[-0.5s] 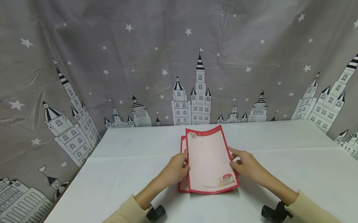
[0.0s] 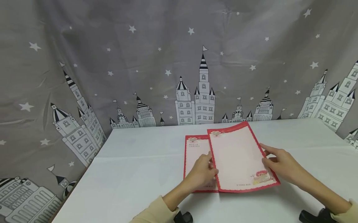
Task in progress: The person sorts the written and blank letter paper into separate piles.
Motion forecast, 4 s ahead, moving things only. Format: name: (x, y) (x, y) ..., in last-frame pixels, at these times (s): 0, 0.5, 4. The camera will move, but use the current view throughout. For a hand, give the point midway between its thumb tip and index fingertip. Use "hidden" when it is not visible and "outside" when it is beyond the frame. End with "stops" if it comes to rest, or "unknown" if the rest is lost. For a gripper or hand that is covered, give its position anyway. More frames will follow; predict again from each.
blank red-bordered letter paper: (239, 159) (261, 160) (269, 164)
left hand: (208, 161) (230, 165) unknown
right hand: (253, 151) (277, 153) (281, 164)

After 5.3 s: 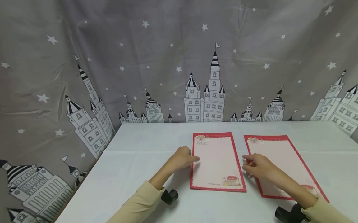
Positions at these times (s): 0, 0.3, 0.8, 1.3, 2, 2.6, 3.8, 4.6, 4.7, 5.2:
written red-bordered letter paper: (216, 161) (216, 161) (216, 161) (217, 161) (213, 157) (190, 153) (164, 158) (165, 161) stops
left hand: (188, 161) (189, 162) (190, 162) (190, 153) (188, 151) (165, 143) (138, 149) (137, 158) (138, 159) (140, 166)
right hand: (235, 162) (232, 164) (230, 164) (229, 161) (224, 155) (201, 153) (175, 164) (177, 174) stops

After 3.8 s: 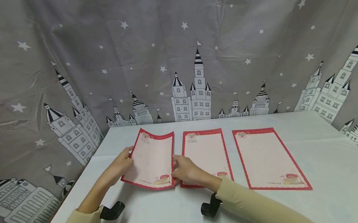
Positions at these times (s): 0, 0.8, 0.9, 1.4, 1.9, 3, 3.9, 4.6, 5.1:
written red-bordered letter paper: (205, 156) (205, 156) (205, 156) (205, 156) (205, 156) (205, 156) (196, 160) (198, 160) (193, 157)
left hand: (126, 153) (126, 162) (126, 163) (128, 169) (128, 167) (178, 159) (180, 160) (179, 159) (170, 157)
right hand: (164, 164) (165, 175) (165, 175) (165, 176) (193, 159) (217, 157) (215, 153) (214, 153) (211, 150)

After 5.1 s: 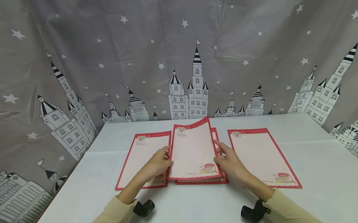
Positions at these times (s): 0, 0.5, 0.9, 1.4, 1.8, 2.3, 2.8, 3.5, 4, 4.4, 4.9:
written red-bordered letter paper: (194, 152) (174, 150) (155, 153) (147, 157) stops
left hand: (166, 154) (147, 150) (128, 149) (117, 155) (117, 155) (118, 159) unknown
right hand: (207, 149) (189, 148) (169, 153) (159, 159) (159, 160) (158, 167) (159, 170) (159, 170) (160, 167) (179, 163) (212, 158)

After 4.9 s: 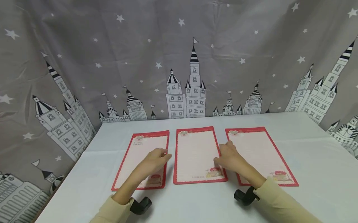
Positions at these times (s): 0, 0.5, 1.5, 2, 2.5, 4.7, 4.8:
blank red-bordered letter paper: (197, 155) (197, 155) (196, 155) (202, 151) (225, 148) (258, 157) (258, 158)
left hand: (161, 153) (172, 159) (172, 157) (177, 155) (197, 156) (233, 173) (233, 173)
right hand: (210, 157) (210, 159) (207, 153) (212, 146) (237, 145) unknown

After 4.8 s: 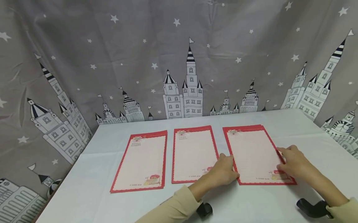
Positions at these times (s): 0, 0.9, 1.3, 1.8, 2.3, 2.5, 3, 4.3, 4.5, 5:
written red-bordered letter paper: (195, 154) (195, 154) (195, 154) (193, 155) (192, 155) (193, 155) (194, 154) (168, 152) (161, 151) (144, 152)
left hand: (231, 170) (172, 156) (169, 162) (170, 162) (171, 159) (171, 155) (173, 153) (143, 151) (133, 149) (117, 148)
right hand: (271, 158) (216, 158) (210, 157) (209, 159) (209, 158) (208, 156) (208, 154) (183, 156) (175, 157) (158, 160)

